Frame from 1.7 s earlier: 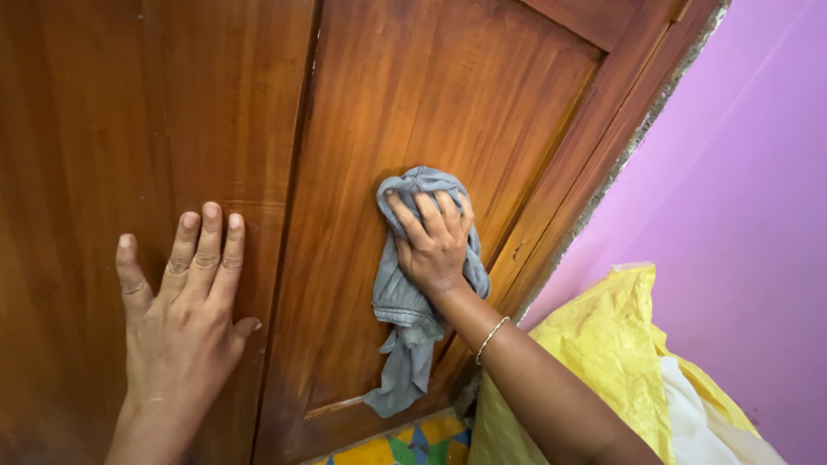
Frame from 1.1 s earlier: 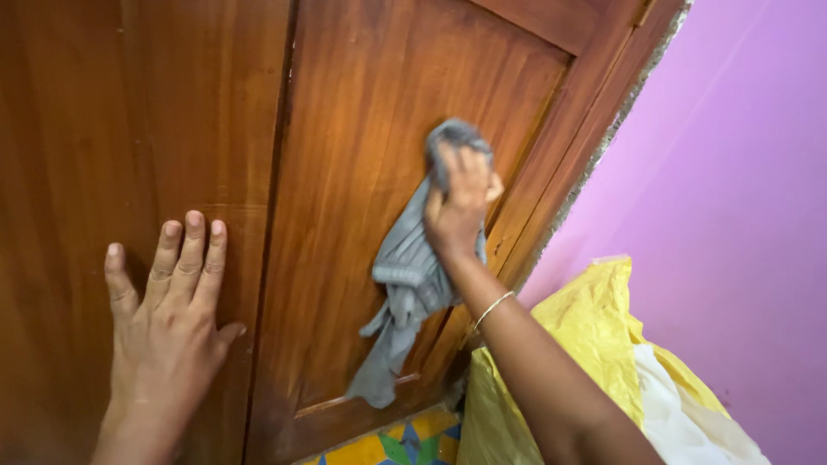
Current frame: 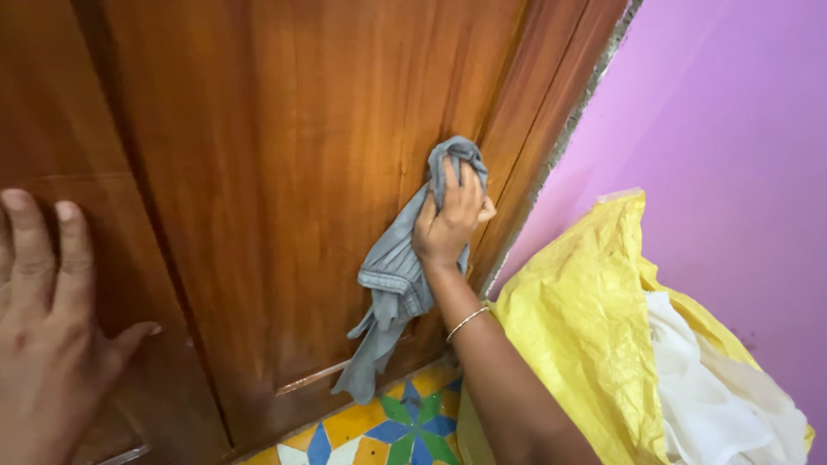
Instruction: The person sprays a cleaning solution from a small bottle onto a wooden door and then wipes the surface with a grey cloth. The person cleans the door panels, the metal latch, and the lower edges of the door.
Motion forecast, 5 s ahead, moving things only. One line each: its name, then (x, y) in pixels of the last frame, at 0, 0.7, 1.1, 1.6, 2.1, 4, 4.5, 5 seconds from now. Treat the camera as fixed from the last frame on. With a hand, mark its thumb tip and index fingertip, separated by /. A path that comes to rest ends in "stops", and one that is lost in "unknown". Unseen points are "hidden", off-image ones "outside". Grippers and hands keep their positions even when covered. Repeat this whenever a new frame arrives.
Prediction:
grey cloth: (407, 258) (406, 292) (446, 258) (445, 267) (438, 283) (441, 286) (431, 262) (407, 270)
left hand: (150, 330)/(66, 205) (149, 326)/(74, 210) (141, 332)/(65, 212) (153, 336)/(91, 265) (144, 330)/(105, 274) (153, 326)/(84, 228) (156, 328)/(85, 225) unknown
right hand: (433, 191)/(447, 157) (445, 231)/(450, 204) (454, 189)/(493, 154) (486, 194)/(514, 183) (499, 216)/(521, 219) (474, 229)/(500, 220) (441, 201)/(467, 182) (386, 225)/(407, 188)

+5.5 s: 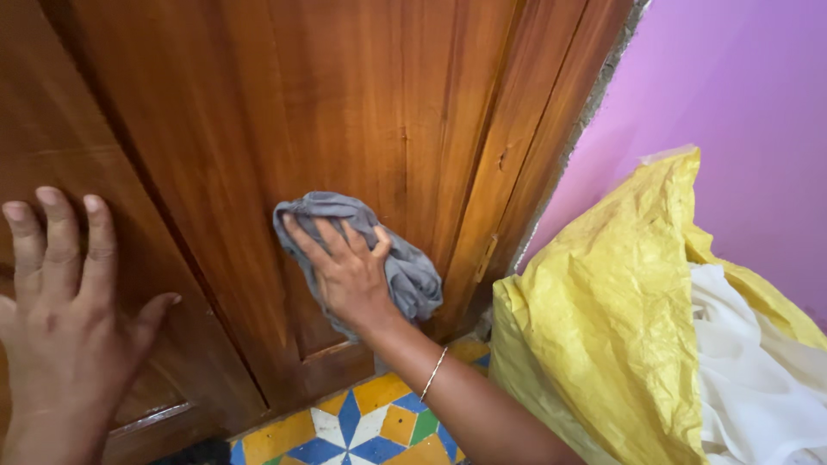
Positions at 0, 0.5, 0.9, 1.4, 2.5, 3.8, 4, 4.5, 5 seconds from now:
grey cloth: (362, 258) (376, 254) (341, 251) (330, 289) (276, 285) (289, 342) (293, 348) (297, 331) (312, 305)
left hand: (164, 305)/(95, 205) (172, 300)/(100, 204) (174, 307)/(102, 206) (177, 303)/(109, 203) (154, 307)/(109, 206) (154, 310)/(118, 212) (154, 311)/(116, 213) (171, 326)/(116, 216) (181, 321)/(112, 211)
right hand: (326, 251)/(297, 215) (367, 199)/(383, 145) (301, 231)/(280, 177) (289, 287)/(286, 223) (285, 253)/(231, 209) (275, 322)/(226, 303) (283, 330)/(231, 315) (307, 289)/(276, 273) (306, 277)/(281, 233)

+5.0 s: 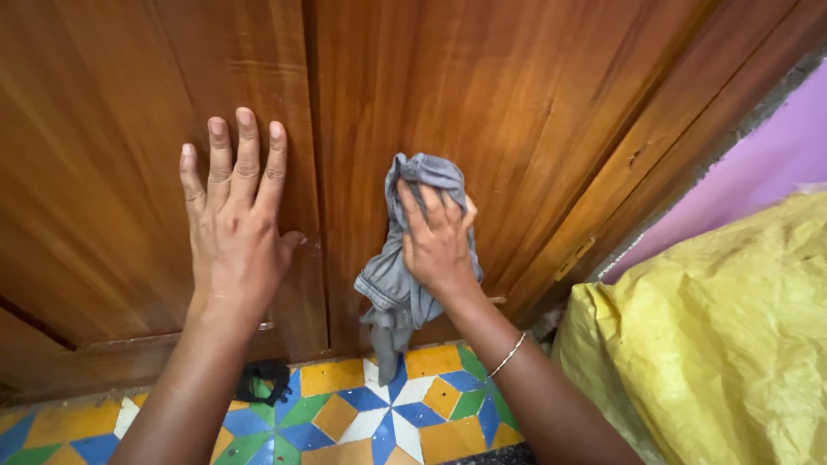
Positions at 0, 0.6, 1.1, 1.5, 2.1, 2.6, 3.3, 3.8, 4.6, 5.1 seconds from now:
grey cloth: (411, 258) (405, 288) (410, 304) (438, 272) (421, 292) (436, 276) (478, 281) (474, 294) (552, 213) (514, 265)
left hand: (301, 242)/(278, 126) (301, 242)/(277, 127) (299, 244)/(274, 128) (295, 248)/(278, 129) (310, 244)/(274, 125) (313, 245)/(272, 126) (316, 243)/(274, 127) stops
right hand: (407, 231)/(401, 183) (404, 263)/(394, 228) (408, 284)/(389, 259) (461, 237)/(466, 203) (428, 262)/(455, 230) (456, 244)/(483, 206) (510, 246)/(547, 218) (502, 263)/(537, 240) (601, 163)/(640, 131) (543, 241)/(581, 224)

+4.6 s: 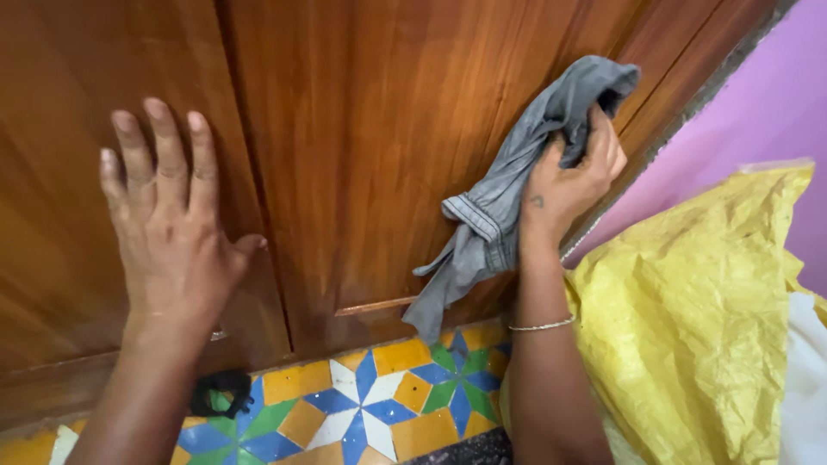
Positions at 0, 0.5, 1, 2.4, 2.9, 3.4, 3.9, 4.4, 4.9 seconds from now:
grey cloth: (510, 194) (477, 249) (455, 291) (409, 325) (438, 335) (410, 339) (422, 340) (408, 345) (410, 346)
right hand: (556, 141)/(591, 106) (505, 223)/(541, 204) (477, 276)/(505, 255) (393, 344)/(375, 316) (456, 322)/(452, 288) (400, 335)/(379, 306) (442, 331)/(432, 295) (425, 328)/(408, 293) (405, 341)/(385, 298)

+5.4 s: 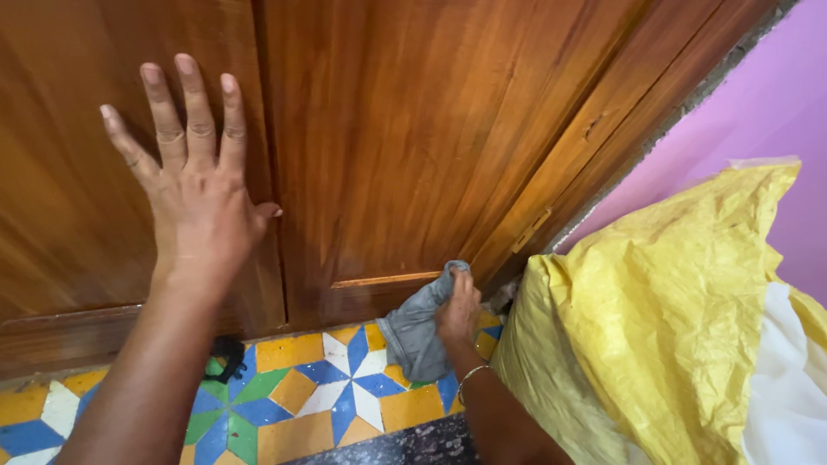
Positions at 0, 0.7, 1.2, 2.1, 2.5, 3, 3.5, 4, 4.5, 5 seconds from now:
grey cloth: (423, 325) (427, 312) (422, 314) (423, 316) (422, 314) (383, 318) (342, 309) (328, 331) (328, 315) (326, 312)
left hand: (281, 216)/(231, 77) (281, 213)/(226, 80) (283, 212)/(232, 86) (281, 215)/(231, 77) (281, 214)/(228, 81) (273, 217)/(228, 74) (264, 209)/(236, 76) (256, 202)/(238, 79) (246, 203)/(233, 79) (241, 201)/(234, 81)
right hand: (448, 306)/(451, 269) (453, 289)/(476, 266) (441, 287)/(470, 262) (458, 280)/(475, 267) (439, 287)/(455, 268) (345, 313)/(352, 281) (349, 273)/(356, 246) (341, 288)/(346, 270) (340, 274)/(347, 255) (345, 256)/(348, 245)

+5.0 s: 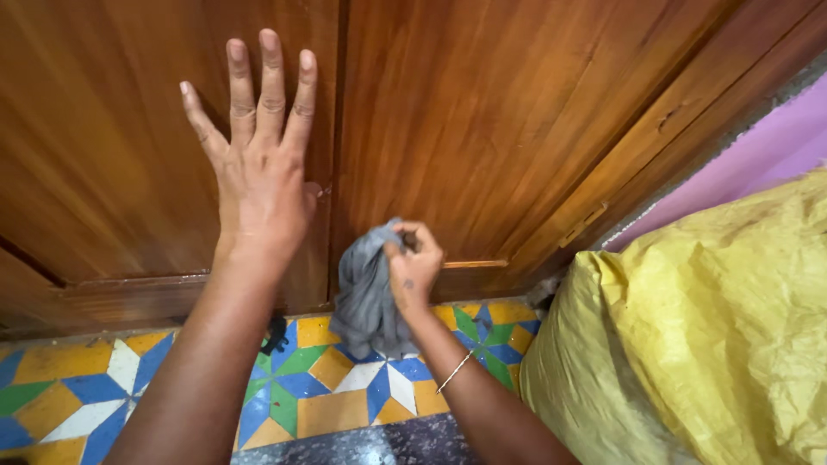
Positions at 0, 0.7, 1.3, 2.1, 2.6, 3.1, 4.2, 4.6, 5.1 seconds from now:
grey cloth: (368, 294) (365, 284) (367, 305) (366, 313) (369, 317) (370, 322) (379, 333) (397, 325) (361, 337)
left hand: (300, 178)/(307, 57) (293, 171)/(304, 56) (313, 188)/(299, 64) (336, 200)/(292, 67) (328, 224)/(350, 120) (329, 228)/(290, 119) (325, 226)/(294, 114) stops
right hand: (389, 240)/(393, 229) (372, 235)/(353, 211) (366, 273)/(346, 255) (363, 301)/(338, 277) (360, 312)/(337, 291) (376, 321)/(352, 301) (418, 319)/(405, 299) (454, 298)/(457, 296) (418, 291)/(414, 297)

